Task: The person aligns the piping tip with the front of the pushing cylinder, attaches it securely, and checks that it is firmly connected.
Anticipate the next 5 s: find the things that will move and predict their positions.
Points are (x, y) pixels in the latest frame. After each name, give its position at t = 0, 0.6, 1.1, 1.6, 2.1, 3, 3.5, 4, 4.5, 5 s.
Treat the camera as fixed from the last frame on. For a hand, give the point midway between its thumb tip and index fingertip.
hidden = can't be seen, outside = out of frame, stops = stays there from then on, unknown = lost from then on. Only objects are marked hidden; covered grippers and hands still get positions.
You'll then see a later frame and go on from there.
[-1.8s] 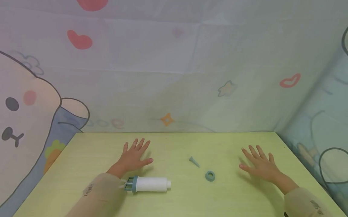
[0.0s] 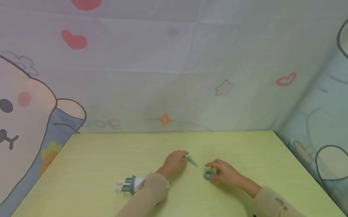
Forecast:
teal piping tip: (191, 161) (192, 162) (193, 164) (193, 165) (193, 165) (198, 167) (201, 169) (201, 170) (198, 174) (199, 175)
teal coupler ring: (208, 175) (208, 175) (207, 175) (207, 172) (204, 167) (197, 167) (196, 168) (196, 169) (192, 173) (193, 173)
left hand: (185, 155) (187, 156) (188, 159) (187, 159) (187, 160) (191, 162) (191, 163) (191, 163) (191, 166) (188, 167)
right hand: (205, 168) (203, 170) (204, 171) (204, 168) (201, 164) (196, 165) (192, 165) (191, 166) (188, 170) (189, 171)

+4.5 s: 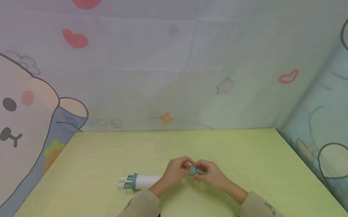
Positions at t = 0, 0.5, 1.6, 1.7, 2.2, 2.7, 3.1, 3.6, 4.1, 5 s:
white piping syringe cylinder: (147, 182) (147, 182) (147, 182) (147, 182) (148, 181) (155, 178) (159, 179) (161, 180) stops
teal piping tip: (199, 172) (200, 173) (202, 175) (202, 175) (202, 176) (196, 175) (193, 176) stops
teal coupler ring: (193, 171) (194, 171) (196, 173) (196, 174) (195, 175) (190, 174) (187, 175) (184, 177) stops
left hand: (192, 164) (190, 165) (159, 175) (157, 176) (158, 176) (164, 173) (167, 173) stops
right hand: (189, 168) (190, 169) (192, 170) (192, 170) (192, 171) (187, 170) (184, 172) stops

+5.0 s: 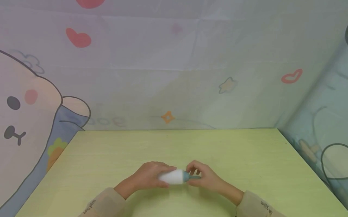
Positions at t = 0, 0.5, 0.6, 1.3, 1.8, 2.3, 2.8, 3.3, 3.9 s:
white piping syringe cylinder: (165, 177) (164, 177) (164, 177) (164, 177) (165, 177) (165, 177) (166, 180) (163, 172) (157, 158)
teal piping tip: (194, 177) (194, 176) (194, 175) (194, 177) (193, 178) (193, 177) (194, 180) (189, 173) (177, 158)
teal coupler ring: (186, 176) (185, 175) (185, 175) (185, 177) (186, 177) (186, 177) (187, 179) (183, 172) (173, 158)
left hand: (171, 173) (171, 173) (170, 173) (171, 174) (171, 174) (171, 174) (172, 176) (168, 170) (161, 157)
right hand: (184, 172) (185, 168) (185, 170) (183, 170) (183, 172) (184, 174) (185, 176) (181, 169) (171, 156)

